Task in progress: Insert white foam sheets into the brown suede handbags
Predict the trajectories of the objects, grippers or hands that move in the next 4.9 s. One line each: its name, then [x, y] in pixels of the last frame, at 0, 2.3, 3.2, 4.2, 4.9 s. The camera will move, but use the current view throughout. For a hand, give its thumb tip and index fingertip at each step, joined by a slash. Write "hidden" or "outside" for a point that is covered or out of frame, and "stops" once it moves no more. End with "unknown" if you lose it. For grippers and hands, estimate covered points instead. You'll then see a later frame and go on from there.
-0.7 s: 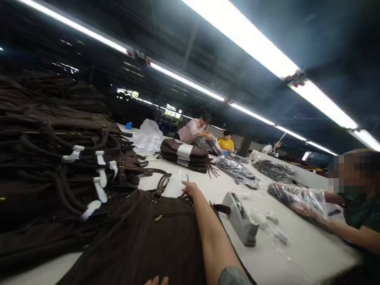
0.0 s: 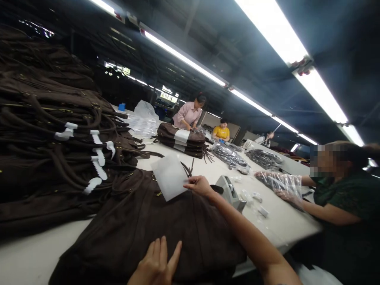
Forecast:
white foam sheet: [170, 177] outside [187, 227] [183, 219] [179, 219]
left hand: [166, 259]/[180, 244] [168, 249]/[185, 235] [161, 269]/[181, 252] [177, 214]/[173, 210] [179, 232]/[182, 224]
right hand: [185, 186]/[185, 183] [191, 268]/[187, 248] [193, 221]/[202, 233] [196, 200]/[194, 210] unknown

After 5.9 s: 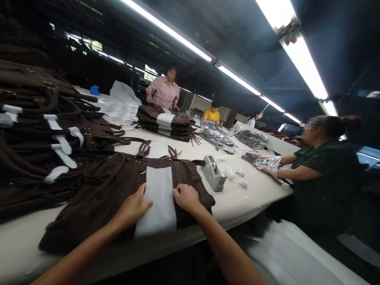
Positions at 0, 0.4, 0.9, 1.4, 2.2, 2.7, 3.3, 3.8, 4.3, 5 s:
left hand: [152, 199]/[148, 184] [154, 199]/[148, 185] [149, 197]/[153, 185] [147, 192]/[151, 184] [145, 193]/[148, 183] [149, 194]/[150, 185] [168, 187]/[169, 177] [164, 204]/[166, 185] [165, 202]/[167, 184] [163, 199]/[167, 183]
right hand: [176, 192]/[178, 195] [193, 208]/[191, 209] [179, 177]/[179, 181] unknown

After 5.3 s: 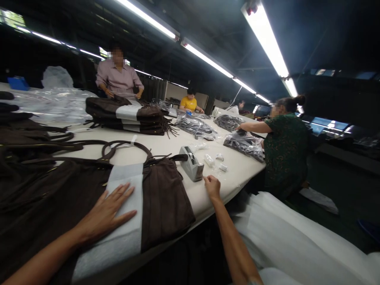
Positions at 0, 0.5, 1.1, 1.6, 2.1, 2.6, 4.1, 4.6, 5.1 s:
left hand: [132, 209]/[134, 188] [133, 211]/[132, 189] [129, 212]/[130, 190] [129, 208]/[132, 189] [131, 205]/[134, 187] [131, 205]/[134, 186] [121, 205]/[131, 190] stops
right hand: [204, 175]/[206, 182] [123, 225]/[124, 230] [123, 234]/[129, 227] outside/[114, 283] [198, 159]/[200, 164] [202, 159]/[201, 162] [102, 243]/[120, 222] [82, 265]/[111, 229] [106, 235]/[130, 210]

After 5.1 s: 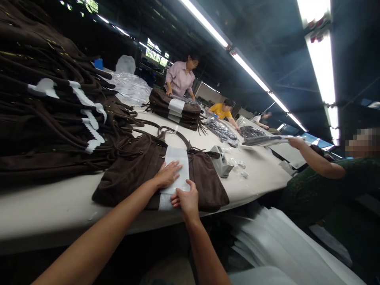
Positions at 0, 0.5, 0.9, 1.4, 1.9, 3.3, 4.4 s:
left hand: [178, 174]/[182, 166] [179, 174]/[182, 166] [176, 173]/[176, 164] [176, 172]/[173, 164] unknown
right hand: [177, 188]/[185, 179] [177, 209]/[187, 190] [243, 167]/[241, 168] [230, 157]/[231, 160] [235, 169]/[232, 172] [167, 193]/[177, 180] [215, 187]/[213, 182]

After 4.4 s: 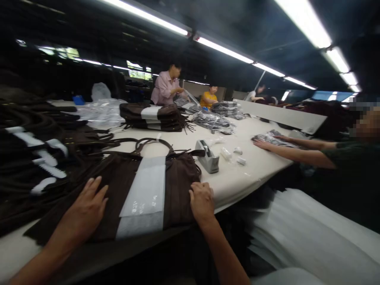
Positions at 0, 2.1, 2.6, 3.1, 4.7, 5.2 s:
brown suede handbag: [137, 196] [120, 250] [116, 190] [138, 132] [146, 140] [146, 140]
white foam sheet: [145, 196] [131, 245] [128, 189] [142, 133] [143, 140] [143, 140]
right hand: [191, 192]/[190, 186] [191, 246]/[188, 241] [174, 171]/[180, 172] [163, 126]/[169, 127] [150, 213]/[149, 211] [111, 247]/[111, 223]

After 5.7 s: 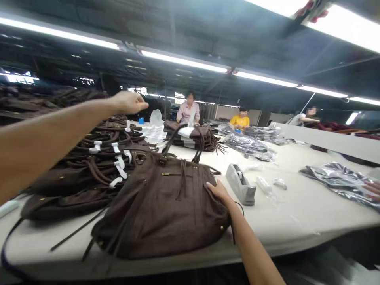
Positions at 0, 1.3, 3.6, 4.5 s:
brown suede handbag: [163, 207] [183, 207] [178, 205] [172, 222]
left hand: [151, 108]/[144, 108] [159, 187]/[160, 195] unknown
right hand: [207, 179]/[209, 179] [161, 177]/[165, 181] [164, 179]/[163, 174] [140, 185]/[142, 183]

